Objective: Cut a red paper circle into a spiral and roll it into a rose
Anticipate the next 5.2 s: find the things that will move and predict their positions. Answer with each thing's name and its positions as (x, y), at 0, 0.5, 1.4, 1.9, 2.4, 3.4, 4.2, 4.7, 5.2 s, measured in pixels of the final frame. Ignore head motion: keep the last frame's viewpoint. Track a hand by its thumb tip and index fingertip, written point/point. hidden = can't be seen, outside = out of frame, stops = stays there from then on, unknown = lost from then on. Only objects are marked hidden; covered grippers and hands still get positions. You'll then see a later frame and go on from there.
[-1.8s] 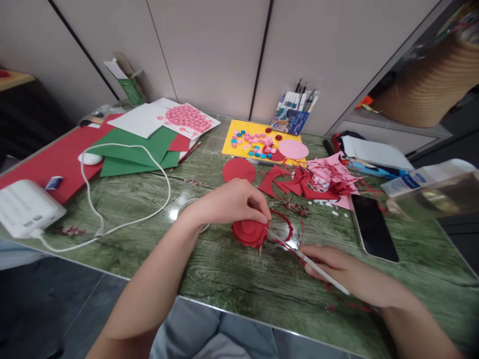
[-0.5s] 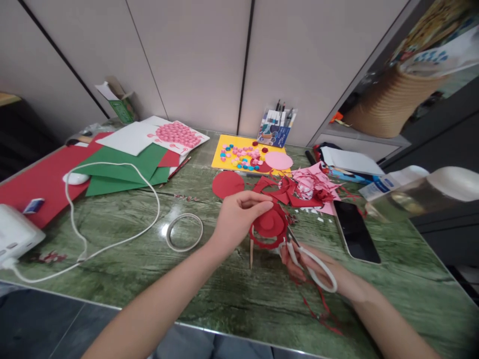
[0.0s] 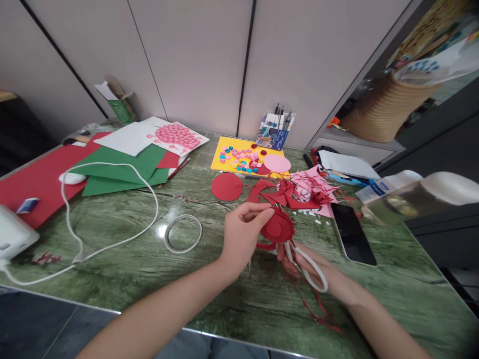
red paper circle with spiral cut: (275, 227) (275, 226) (273, 227) (273, 226) (270, 226) (266, 218) (262, 223) (247, 235) (238, 244)
white-handled scissors: (298, 257) (298, 254) (300, 256) (298, 254) (299, 253) (297, 246) (297, 249) (294, 259) (292, 269)
left hand: (273, 211)/(271, 208) (273, 209)/(270, 206) (273, 208)/(271, 205) (272, 208)/(270, 205) (273, 207)/(271, 204) (268, 203)/(266, 197) (265, 207)/(268, 204) (255, 219)/(262, 220) (250, 233)/(259, 236)
right hand: (292, 254)/(281, 263) (292, 252)/(281, 259) (292, 255)/(289, 263) (291, 254)/(278, 254) (292, 253)/(286, 259) (291, 249)/(293, 259) (291, 254)/(292, 263) (291, 268)/(288, 276) (292, 278)/(292, 285)

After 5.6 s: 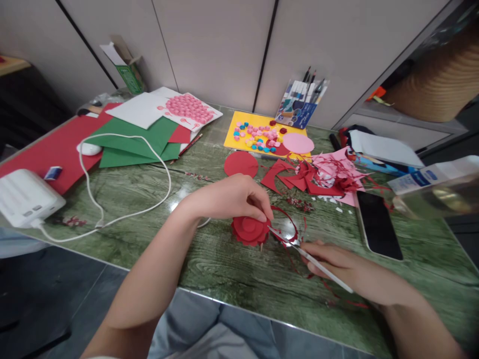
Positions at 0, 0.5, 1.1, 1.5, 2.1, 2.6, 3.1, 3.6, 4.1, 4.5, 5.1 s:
red paper circle with spiral cut: (250, 227) (255, 219) (288, 209) (299, 208) (287, 205) (278, 205) (271, 203) (265, 205) (263, 206) (265, 205) (285, 204)
white-handled scissors: (307, 256) (309, 251) (323, 244) (325, 244) (324, 240) (314, 239) (309, 239) (305, 242) (304, 244) (304, 242) (311, 242)
left hand: (264, 219)/(275, 223) (268, 210)/(278, 214) (298, 191)/(296, 186) (303, 192)/(297, 187) (297, 188)/(298, 184) (293, 187)/(288, 181) (291, 188)/(286, 186) (286, 194)/(283, 193) (284, 198)/(283, 196) (287, 193)/(283, 192) (291, 184)/(282, 184)
right hand: (307, 267)/(309, 273) (308, 260)/(306, 264) (323, 243)/(302, 254) (328, 242)/(302, 250) (322, 241)/(305, 251) (308, 243)/(297, 248) (304, 246)/(299, 253) (299, 248)/(299, 259) (298, 249)/(299, 260) (299, 247)/(301, 258) (310, 241)/(291, 249)

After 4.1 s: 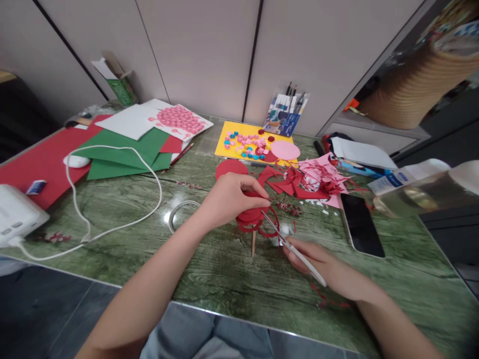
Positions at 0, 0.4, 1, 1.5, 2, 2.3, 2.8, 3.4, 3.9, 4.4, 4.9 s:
red paper circle with spiral cut: (251, 212) (252, 212) (270, 209) (277, 213) (278, 212) (275, 211) (274, 213) (275, 214) (270, 212) (267, 205) (258, 206)
white-handled scissors: (292, 247) (291, 245) (297, 245) (292, 245) (292, 244) (293, 242) (296, 241) (297, 241) (296, 240) (297, 237) (293, 242)
left hand: (270, 204)/(268, 202) (271, 199)/(268, 198) (274, 190)/(268, 191) (276, 194)/(267, 198) (275, 194)/(268, 197) (278, 192)/(270, 193) (281, 192)/(273, 194) (283, 194)/(275, 196) (281, 194)/(275, 194) (275, 190)/(277, 186) (271, 192)/(268, 192)
right hand: (285, 252)/(288, 263) (286, 251)/(290, 261) (296, 244)/(280, 253) (290, 241)/(279, 252) (287, 241)/(281, 254) (289, 239)/(282, 253) (292, 242)/(282, 252) (292, 240)/(287, 253) (291, 242)/(290, 253) (292, 241)/(292, 251) (288, 247)/(287, 255)

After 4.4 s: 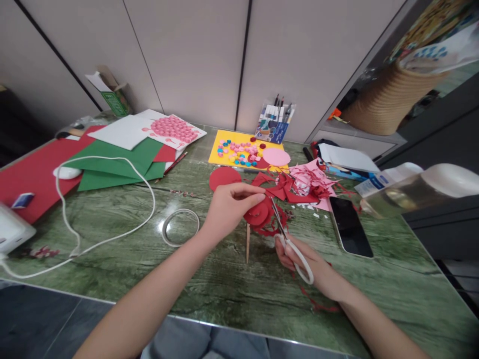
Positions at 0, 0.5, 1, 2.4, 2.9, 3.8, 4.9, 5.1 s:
red paper circle with spiral cut: (257, 211) (248, 213) (238, 219) (231, 224) (246, 216) (270, 219) stops
white-handled scissors: (287, 241) (284, 246) (277, 250) (275, 254) (282, 248) (288, 250) (287, 247) (287, 245)
left hand: (264, 196)/(266, 193) (261, 199)/(258, 199) (252, 209)/(253, 209) (246, 218)/(247, 218) (258, 204)/(256, 204) (271, 205)/(265, 205) stops
right hand: (282, 245)/(283, 255) (279, 251)/(279, 259) (275, 260)/(275, 266) (272, 264)/(274, 269) (279, 254)/(274, 265) (283, 247)/(268, 254) (281, 246)/(278, 258) (282, 248)/(280, 258)

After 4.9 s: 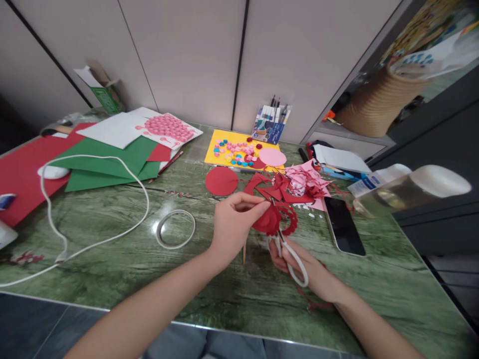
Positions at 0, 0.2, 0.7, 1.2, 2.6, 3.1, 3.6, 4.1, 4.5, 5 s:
red paper circle with spiral cut: (266, 218) (264, 218) (254, 221) (261, 210) (247, 218) (236, 226) (227, 235) (224, 239) (226, 234) (245, 207)
white-handled scissors: (284, 247) (284, 246) (281, 246) (283, 240) (281, 248) (276, 254) (275, 261) (276, 263) (276, 260) (282, 241)
left hand: (270, 203)/(264, 204) (269, 203)/(264, 203) (265, 207)/(259, 206) (262, 195)/(259, 191) (255, 204)/(256, 205) (247, 213)/(252, 216) (240, 226)/(246, 229) (237, 230)/(244, 234) (240, 225)/(247, 228) (251, 203)/(254, 197)
right hand: (278, 247)/(275, 258) (279, 248)/(278, 259) (276, 250)/(279, 262) (276, 244)/(275, 251) (275, 254)/(273, 260) (274, 263)/(274, 271) (272, 269)/(274, 278) (273, 272)/(276, 279) (272, 267)/(278, 276) (278, 248)/(281, 257)

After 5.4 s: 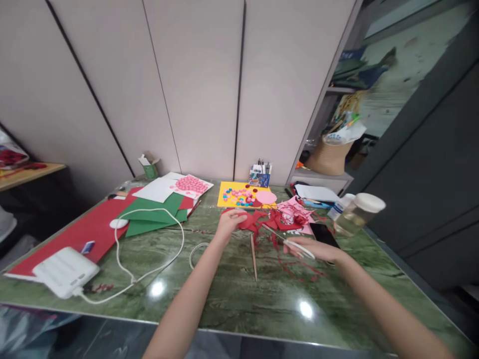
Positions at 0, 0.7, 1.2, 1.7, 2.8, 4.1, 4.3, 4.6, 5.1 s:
red paper circle with spiral cut: (248, 220) (233, 184) (234, 184) (234, 186) (244, 191) (247, 195) (248, 195) (252, 195) (252, 195)
white-handled scissors: (288, 242) (274, 224) (268, 220) (277, 222) (277, 220) stops
left hand: (250, 217)/(248, 214) (231, 178)/(226, 173) (232, 177)/(227, 173) (232, 177)/(226, 174) (244, 182)/(238, 180) (245, 184)/(241, 181) (246, 184)/(242, 182) stops
right hand: (292, 245)/(289, 256) (274, 229)/(257, 234) (261, 222)/(258, 233) (274, 223)/(268, 233) (269, 220)/(271, 233) (271, 223)/(264, 232) (271, 220)/(261, 230) stops

